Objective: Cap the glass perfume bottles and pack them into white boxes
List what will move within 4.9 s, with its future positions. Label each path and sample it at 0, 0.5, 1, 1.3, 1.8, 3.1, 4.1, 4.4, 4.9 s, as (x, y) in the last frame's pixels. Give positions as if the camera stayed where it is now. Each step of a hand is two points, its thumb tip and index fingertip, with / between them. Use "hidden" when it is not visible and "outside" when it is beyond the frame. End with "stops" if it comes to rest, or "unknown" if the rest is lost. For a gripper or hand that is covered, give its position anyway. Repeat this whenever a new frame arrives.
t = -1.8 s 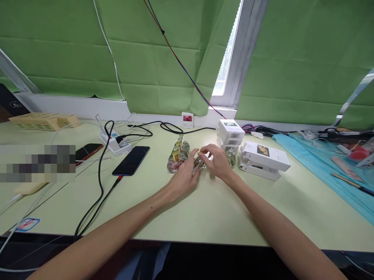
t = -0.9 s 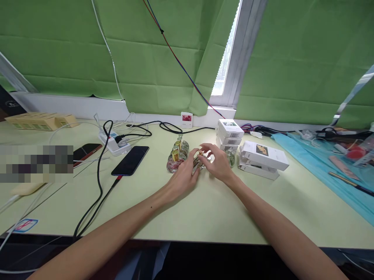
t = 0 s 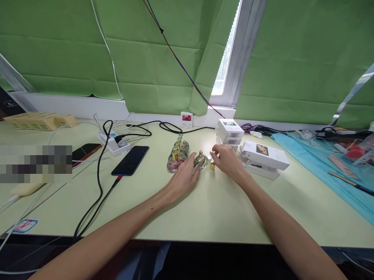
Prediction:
gold bottle cap: (212, 166) (210, 163) (210, 162) (212, 156) (216, 147) (212, 143) (206, 148) stops
left hand: (200, 167)/(200, 156) (200, 167)/(202, 160) (200, 167)/(201, 161) (202, 166)/(199, 161) (206, 173)/(201, 179) (197, 167)/(197, 167) (199, 169)/(200, 168) stops
right hand: (212, 153)/(212, 155) (209, 161)/(213, 164) (213, 163)/(212, 165) (213, 156)/(211, 158) (215, 149)/(212, 149) (217, 143)/(212, 137) (208, 148)/(205, 145) (206, 150)/(204, 147) (205, 151)/(203, 149)

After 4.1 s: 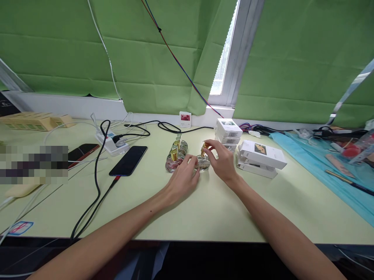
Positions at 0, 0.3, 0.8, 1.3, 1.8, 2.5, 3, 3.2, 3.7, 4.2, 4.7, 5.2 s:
right hand: (206, 148)/(204, 145) (205, 149)/(202, 146) (203, 151)/(201, 149) (203, 151)/(201, 150) (201, 152)/(201, 148) stops

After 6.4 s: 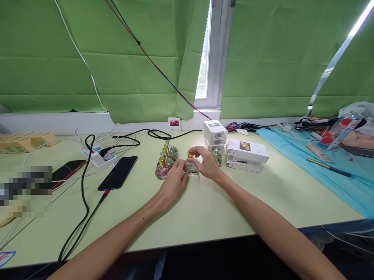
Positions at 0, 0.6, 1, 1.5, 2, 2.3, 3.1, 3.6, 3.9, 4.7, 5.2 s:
round glass perfume bottle: (192, 166) (192, 167) (192, 167) (192, 167) (191, 167) (191, 165) (186, 159) (187, 154) stops
gold bottle cap: (191, 156) (190, 156) (189, 157) (189, 156) (189, 157) (189, 157) (186, 149) (187, 145) (187, 144) stops
left hand: (187, 170)/(187, 172) (186, 171)/(186, 173) (186, 171)/(186, 173) (187, 172)/(186, 173) (187, 171)/(187, 172) (187, 171)/(187, 171) (188, 172)/(190, 171) (190, 174)/(191, 176) stops
right hand: (190, 158)/(189, 155) (191, 156)/(186, 152) (190, 156)/(186, 155) (188, 158)/(189, 157) (189, 162)/(187, 155) (191, 165)/(186, 153) (191, 158)/(186, 148) (191, 156)/(188, 149) (191, 155)/(187, 148) (190, 155)/(185, 145) (204, 141)/(200, 136)

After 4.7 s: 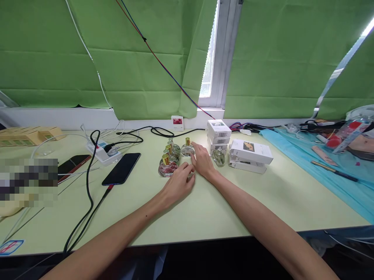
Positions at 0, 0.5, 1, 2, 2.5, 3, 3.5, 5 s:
white box with flower picture: (251, 152) (251, 152) (250, 153) (248, 152) (246, 153) (243, 154) (240, 154) (245, 158)
long white box: (248, 166) (248, 166) (248, 166) (248, 166) (245, 167) (243, 168) (240, 168) (254, 167)
stack of white barcoded boxes: (219, 135) (219, 135) (219, 135) (219, 135) (219, 135) (216, 137) (215, 136) (221, 127)
right hand: (193, 153)/(189, 144) (208, 140)/(204, 134) (237, 143)/(240, 143) (249, 135)/(252, 141) (245, 143)/(245, 149) (241, 144)/(243, 151) (239, 143)/(241, 152) (210, 148)/(211, 147)

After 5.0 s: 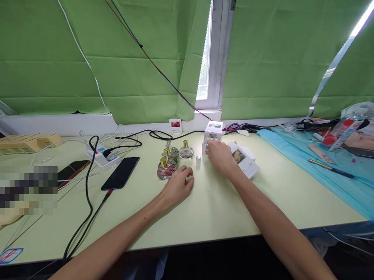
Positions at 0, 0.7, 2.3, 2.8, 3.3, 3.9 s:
white box with flower picture: (243, 159) (243, 159) hidden (243, 153) (244, 153) (237, 151)
left hand: (191, 178)/(193, 179) (200, 181)/(198, 182) unknown
right hand: (208, 150)/(209, 149) (209, 142)/(209, 143) (204, 137)/(203, 143) (207, 136)/(207, 142) (209, 137)/(208, 141) (215, 140)/(214, 142)

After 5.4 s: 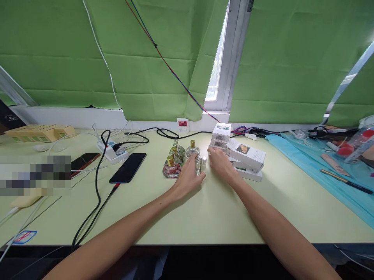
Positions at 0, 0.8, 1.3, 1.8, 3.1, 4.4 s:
right hand: (213, 156)/(208, 156) (216, 162)/(210, 161) (218, 163)/(210, 160) (214, 160)/(209, 159) (205, 150)/(204, 150) (201, 157)/(199, 158)

